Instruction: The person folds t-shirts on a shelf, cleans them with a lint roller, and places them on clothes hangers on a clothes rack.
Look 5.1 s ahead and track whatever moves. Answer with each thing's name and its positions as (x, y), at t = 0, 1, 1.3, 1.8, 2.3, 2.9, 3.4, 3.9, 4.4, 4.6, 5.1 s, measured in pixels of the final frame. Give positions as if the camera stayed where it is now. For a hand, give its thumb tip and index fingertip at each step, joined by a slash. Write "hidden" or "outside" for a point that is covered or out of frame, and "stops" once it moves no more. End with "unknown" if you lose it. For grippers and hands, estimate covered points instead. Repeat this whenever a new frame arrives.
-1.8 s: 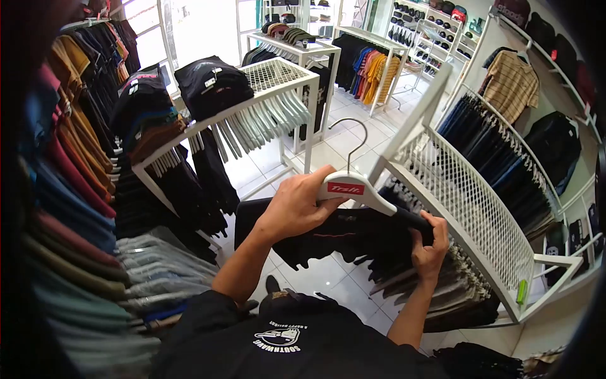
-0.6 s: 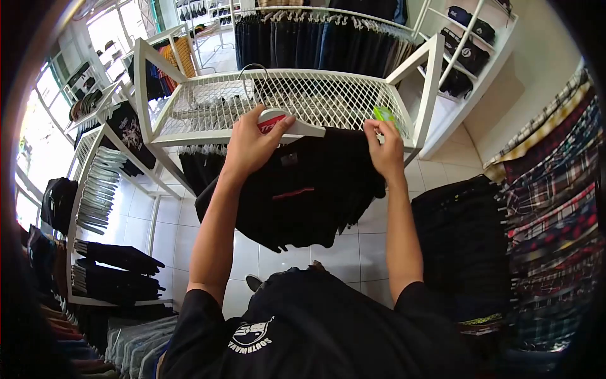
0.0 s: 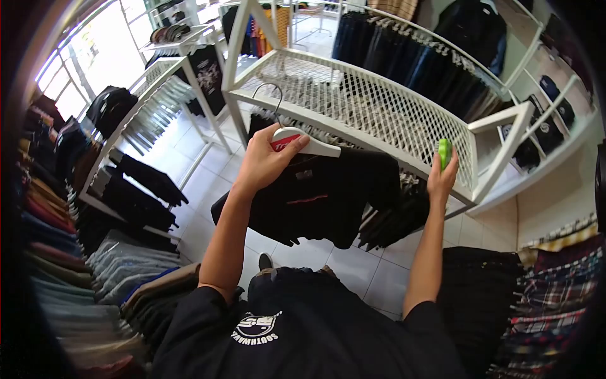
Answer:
black t-shirt on white hanger: (305, 191) (199, 202) (185, 202) (176, 202) (177, 201) (165, 187) (161, 189) (149, 201) (158, 197) (161, 194) (168, 188)
green lint brush: (444, 153) (260, 161) (259, 168) (233, 156) (237, 159) (200, 150) (196, 149) (175, 156) (172, 158) (220, 146) (221, 138)
left hand: (306, 140)/(295, 142) (196, 188)/(192, 180) (181, 199)/(180, 185) (170, 208)/(165, 190) (168, 210)/(168, 192) (175, 200)/(178, 183) (172, 202)/(177, 187) (168, 209)/(169, 193) (170, 212)/(173, 197) (170, 211)/(174, 197) (149, 167)/(152, 175)
right hand: (435, 155)/(450, 146) (255, 168)/(271, 147) (254, 171)/(273, 154) (233, 161)/(245, 141) (237, 162)/(249, 144) (209, 159)/(212, 135) (208, 156)/(209, 135) (189, 163)/(189, 141) (185, 166)/(186, 148) (228, 152)/(232, 139) (229, 146)/(242, 130)

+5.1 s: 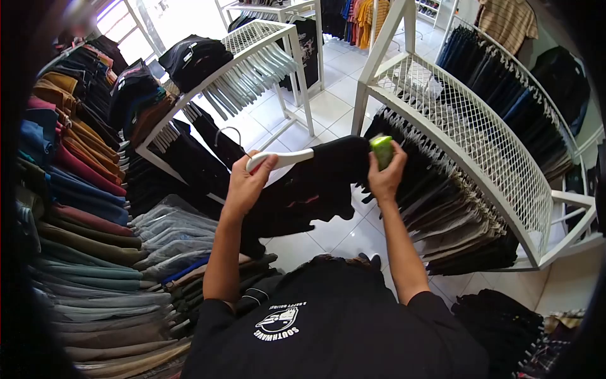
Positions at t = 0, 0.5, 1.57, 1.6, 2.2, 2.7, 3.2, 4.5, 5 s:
black t-shirt on white hanger: (298, 189) (295, 180) (355, 184) (360, 185) (463, 238) (474, 254) (409, 223) (309, 180) (333, 200)
green lint brush: (382, 151) (311, 183) (446, 180) (456, 187) (525, 240) (542, 228) stops
left hand: (276, 157)/(273, 166) (271, 126)/(273, 140) (353, 151)/(345, 162) (357, 152)/(349, 162) (476, 201)/(462, 203) (483, 232)/(479, 220) (421, 165)/(404, 139) (316, 128)/(308, 123) (338, 146)/(316, 125)
right hand: (371, 154)/(392, 143) (312, 194)/(321, 173) (435, 182)/(463, 176) (448, 185)/(472, 183) (521, 238)/(533, 237) (536, 225)/(547, 223) (439, 221)/(443, 217) (357, 155)/(367, 150) (369, 172)/(376, 165)

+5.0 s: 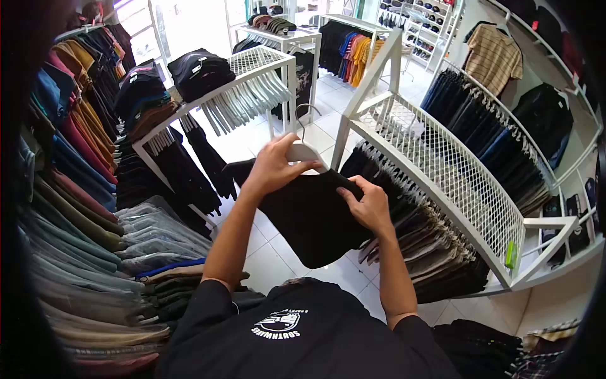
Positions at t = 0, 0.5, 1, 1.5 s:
black t-shirt on white hanger: (308, 210) (421, 254) (437, 269) (425, 274)
green lint brush: (510, 254) (510, 254) (510, 246) (482, 266)
left hand: (316, 164)/(300, 146) (437, 223)/(425, 216) (457, 238)/(444, 231) (440, 243)/(430, 235)
right hand: (341, 189)/(347, 185) (488, 240)/(492, 240) (508, 250)/(516, 244) (477, 265)/(493, 261)

